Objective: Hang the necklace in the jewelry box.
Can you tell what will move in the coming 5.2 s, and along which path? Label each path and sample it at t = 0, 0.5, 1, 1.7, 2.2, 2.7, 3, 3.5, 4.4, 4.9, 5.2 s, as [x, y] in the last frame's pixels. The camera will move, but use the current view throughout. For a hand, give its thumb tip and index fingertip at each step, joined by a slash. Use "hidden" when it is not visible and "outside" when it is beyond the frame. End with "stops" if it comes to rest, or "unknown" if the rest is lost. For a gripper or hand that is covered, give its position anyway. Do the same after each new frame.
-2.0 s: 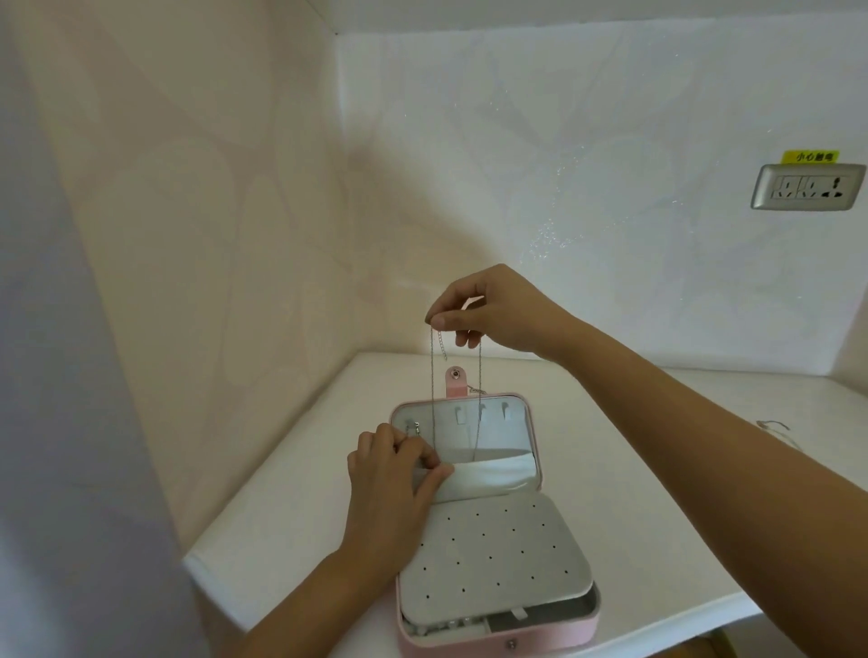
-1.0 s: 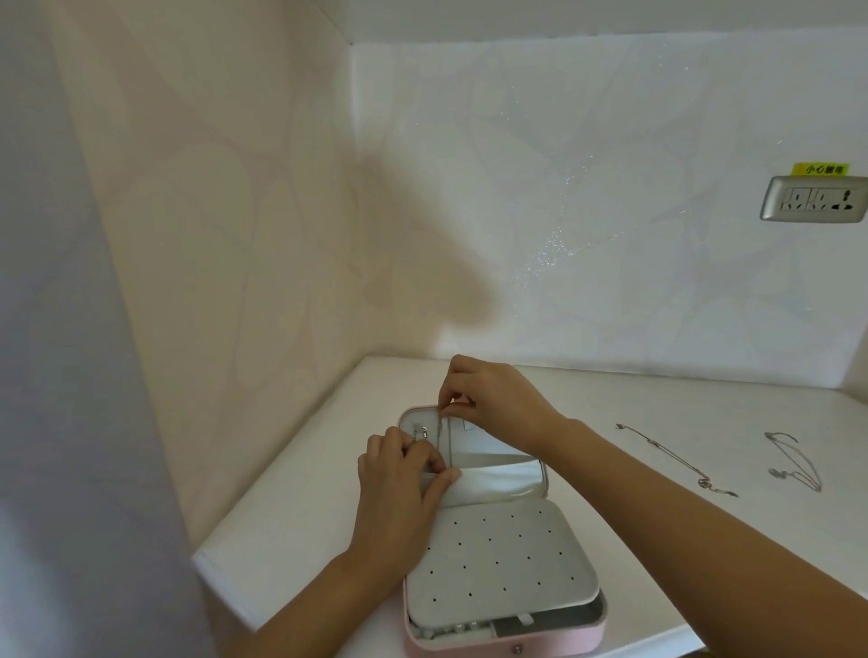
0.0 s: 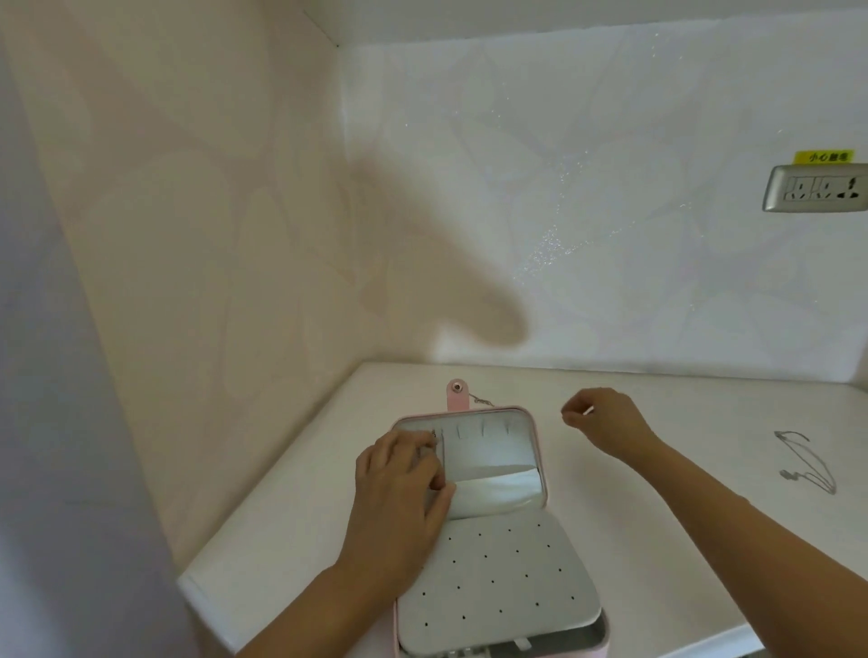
pink jewelry box: [488, 545] [496, 550] [498, 572] [502, 560] [501, 567] [498, 581] [502, 599] [502, 599] [499, 565] [496, 552] [492, 552]
thin necklace with rectangular pendant: [481, 400] [481, 400] [564, 433] [551, 426] [579, 454] [589, 463] [626, 498] [667, 508] [519, 394] [523, 386] [539, 391]
left hand: [452, 483]/[441, 493] [461, 478]/[449, 490] [466, 475]/[457, 483] [495, 478]/[501, 467] [495, 478]/[497, 475] [489, 481]/[496, 478] [598, 471]/[589, 449] [557, 358]/[566, 389] [447, 454]/[466, 477] [478, 478]/[464, 484] [481, 481]/[472, 486]
right hand: [566, 415]/[563, 416] [531, 439]/[513, 425] [643, 475]/[630, 474] [586, 442]/[559, 422] [596, 474]/[589, 479] [605, 464]/[601, 481] [589, 452]/[594, 473] [673, 408]/[642, 429] [524, 278]/[507, 292] [494, 282]/[493, 293] [494, 268]/[490, 278]

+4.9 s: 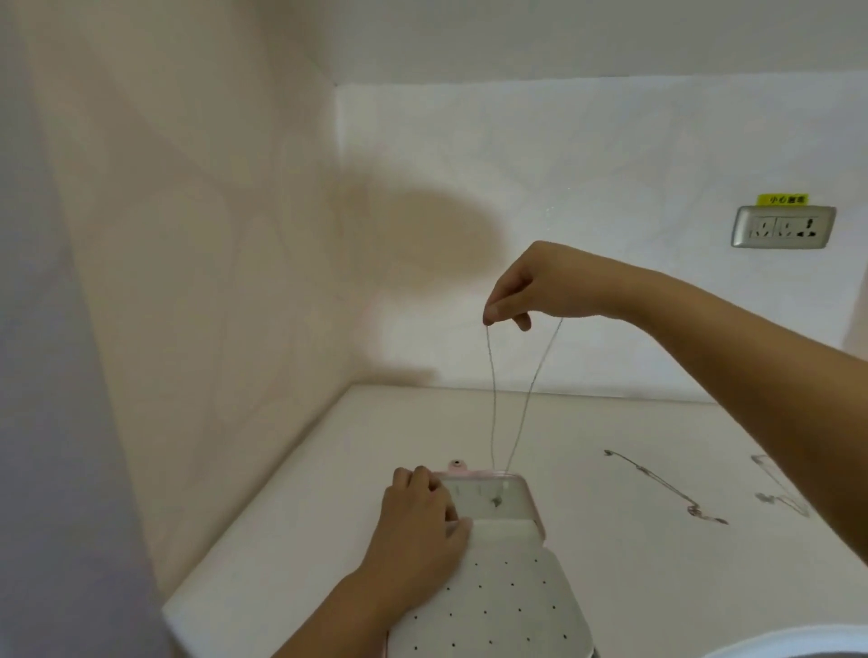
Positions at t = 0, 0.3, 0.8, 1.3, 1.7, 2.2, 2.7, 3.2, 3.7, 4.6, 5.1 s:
pink jewelry box: [486, 577] [481, 577] [481, 562] [481, 566] [481, 567] [482, 574] [482, 574] [483, 575] [482, 578] [489, 607] [492, 616]
thin necklace with rectangular pendant: [511, 411] [523, 416] [487, 386] [482, 411] [468, 426] [463, 464] [461, 478] [459, 479] [459, 481] hidden hidden
rose gold necklace with small charm: [665, 486] [665, 486] [665, 486] [665, 486] [665, 486] [665, 486] [665, 486] [665, 486] [665, 486] [665, 486] [650, 517]
left hand: [467, 502]/[453, 508] [470, 505]/[461, 511] [472, 510]/[454, 515] [469, 507]/[452, 513] [470, 510]/[452, 515] [469, 508]/[451, 512] [469, 506]/[449, 511] [470, 507]/[450, 511] [471, 507]/[452, 510] [490, 519]/[478, 523] [486, 513]/[469, 534]
right hand: [483, 311]/[483, 322] [484, 299]/[479, 308] [469, 271]/[466, 278] [464, 299]/[456, 309] [459, 343]/[448, 344] [454, 411]/[446, 407] [453, 441]/[453, 441] [463, 456]/[462, 457] [460, 444]/[459, 450] [635, 500]/[636, 491] [657, 527]/[633, 518]

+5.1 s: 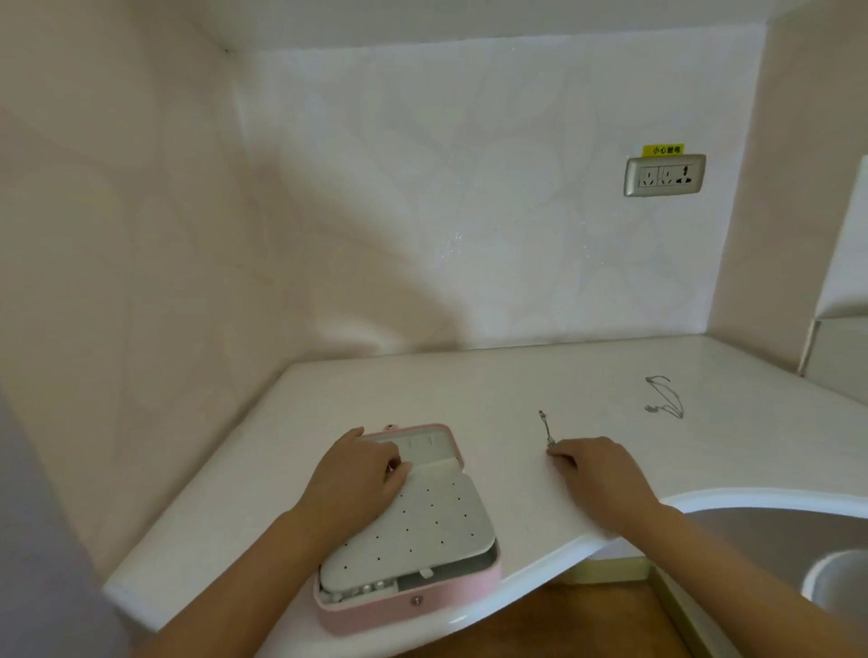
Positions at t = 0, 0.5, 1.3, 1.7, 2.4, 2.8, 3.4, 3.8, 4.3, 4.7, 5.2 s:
pink jewelry box: [406, 526] [409, 531] [409, 531] [409, 531] [409, 531] [409, 531] [409, 531] [409, 531] [409, 531] [408, 526] [408, 506]
rose gold necklace with small charm: [548, 433] [554, 437] [572, 484] [576, 475] [564, 320] [535, 377] [503, 422] [499, 423] [466, 415] [452, 385] [431, 333]
left hand: [410, 451]/[398, 472] [435, 460]/[441, 439] [527, 424]/[527, 415] [488, 376]/[497, 404] [411, 294]/[411, 302] [438, 319]/[449, 284] [483, 328]/[498, 341] [459, 316]/[475, 332] [440, 345]/[461, 359] [409, 439]/[411, 445] [415, 441]/[406, 445]
right hand: [561, 443]/[544, 440] [546, 446]/[549, 450] [518, 382]/[506, 384] [552, 372]/[523, 385] [627, 320]/[619, 320] [580, 398]/[580, 399] [522, 354]/[514, 345] [479, 348]/[470, 347] [455, 380]/[456, 376] [449, 306]/[447, 307] [413, 219]/[411, 222]

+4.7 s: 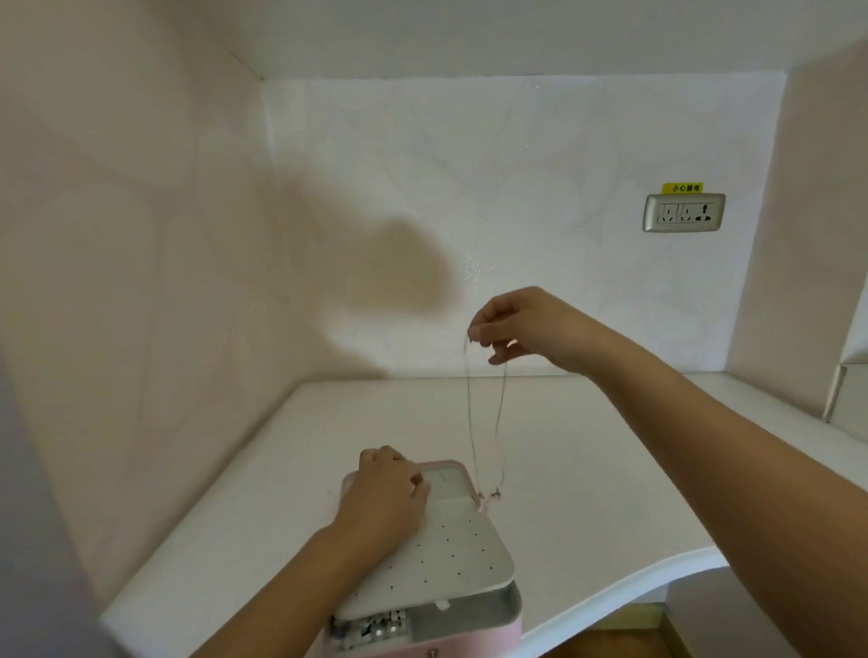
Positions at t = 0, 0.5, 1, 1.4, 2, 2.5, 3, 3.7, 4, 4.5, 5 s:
pink jewelry box: [422, 567] [424, 546] [421, 532] [422, 531] [421, 531] [422, 531] [423, 533] [423, 537] [423, 539] [486, 532] [506, 526]
rose gold necklace with small charm: [486, 427] [467, 374] [436, 390] [415, 358] [436, 387] [437, 410] [435, 446] [430, 454] [431, 455] [504, 459] [504, 459]
left hand: [424, 472]/[424, 477] [430, 474]/[420, 477] [436, 486]/[411, 494] [434, 486]/[412, 494] [434, 486]/[412, 496] [437, 483]/[415, 492] [438, 479]/[415, 481] [437, 488]/[414, 501] [442, 485]/[419, 496] [505, 463]/[483, 460] [521, 453]/[512, 452]
right hand: [473, 338]/[470, 339] [442, 251]/[440, 253] [418, 266]/[406, 261] [415, 236]/[401, 224] [432, 294]/[421, 280] [429, 342]/[420, 334] [425, 411]/[416, 413] [424, 419]/[415, 419] [428, 418]/[418, 417] [631, 445]/[638, 426] [663, 456]/[661, 449]

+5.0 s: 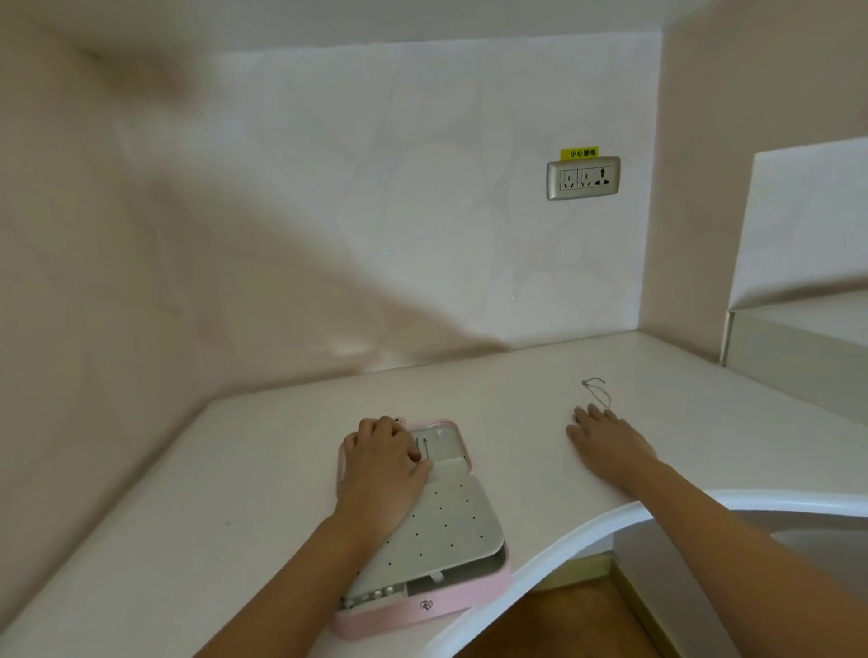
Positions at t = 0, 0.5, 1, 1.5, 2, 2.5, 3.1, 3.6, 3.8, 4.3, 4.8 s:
silver necklace with openwork pendant: [597, 395] [582, 472] [581, 500] [581, 503] [556, 516] outside [492, 463] [501, 448] [489, 471] [481, 404] [492, 428]
left hand: [430, 446]/[424, 446] [461, 470]/[465, 464] [462, 482]/[477, 492] [473, 500]/[485, 500] [513, 510]/[516, 511] [510, 475]/[504, 492] [411, 396]/[407, 414] [405, 412]/[400, 441] [398, 403]/[389, 434] [353, 388]/[352, 411] [383, 428]/[395, 442]
right hand: [578, 423]/[578, 415] [551, 549]/[528, 498] [567, 556]/[555, 543] [572, 541]/[563, 554] [546, 497]/[542, 509] [496, 468]/[501, 481] [574, 514]/[559, 511] [622, 468]/[605, 465] [607, 444]/[611, 453] [634, 391]/[621, 382] [534, 365]/[522, 394]

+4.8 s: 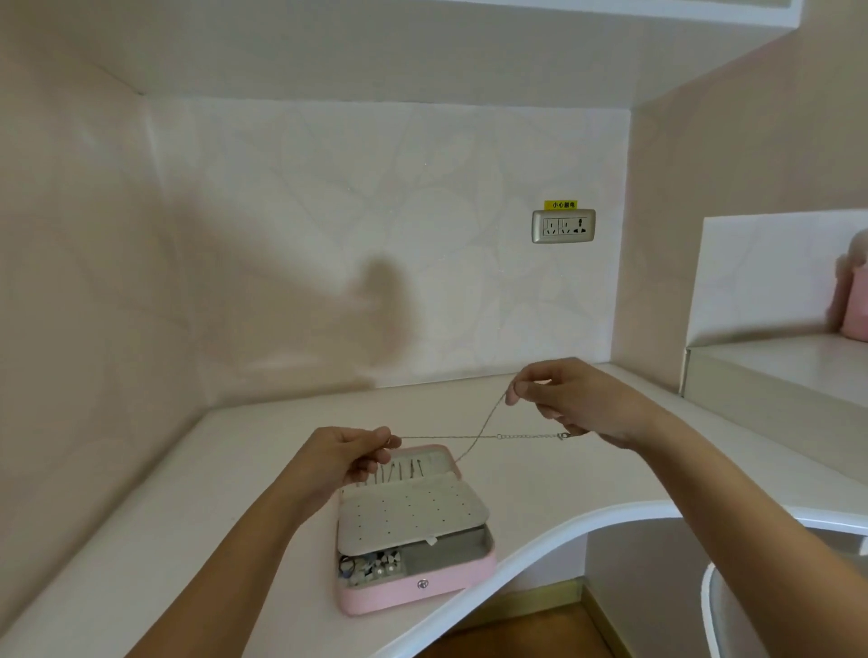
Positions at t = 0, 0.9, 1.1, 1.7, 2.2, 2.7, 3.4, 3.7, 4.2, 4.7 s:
pink jewelry box: [412, 526] [412, 526] [412, 526] [416, 523] [412, 501] stops
silver necklace with openwork pendant: [486, 431] [514, 392] [500, 385] [465, 370] [433, 364] [423, 362] [427, 375] [423, 366] [426, 375] [439, 377]
left hand: [388, 433]/[398, 446] [426, 376]/[423, 398] [428, 385]/[434, 406] [428, 465]/[424, 471] [430, 490]/[427, 473] [431, 491]/[427, 476] [430, 481]/[426, 474] [426, 464]/[425, 473] stops
right hand: [520, 382]/[509, 406] [573, 302]/[564, 325] [534, 291]/[522, 308] [455, 278]/[448, 293] [410, 270]/[402, 284] [405, 274]/[399, 285] [409, 285]/[401, 296] [414, 271]/[402, 278] [425, 297]/[414, 300] [443, 303]/[432, 306]

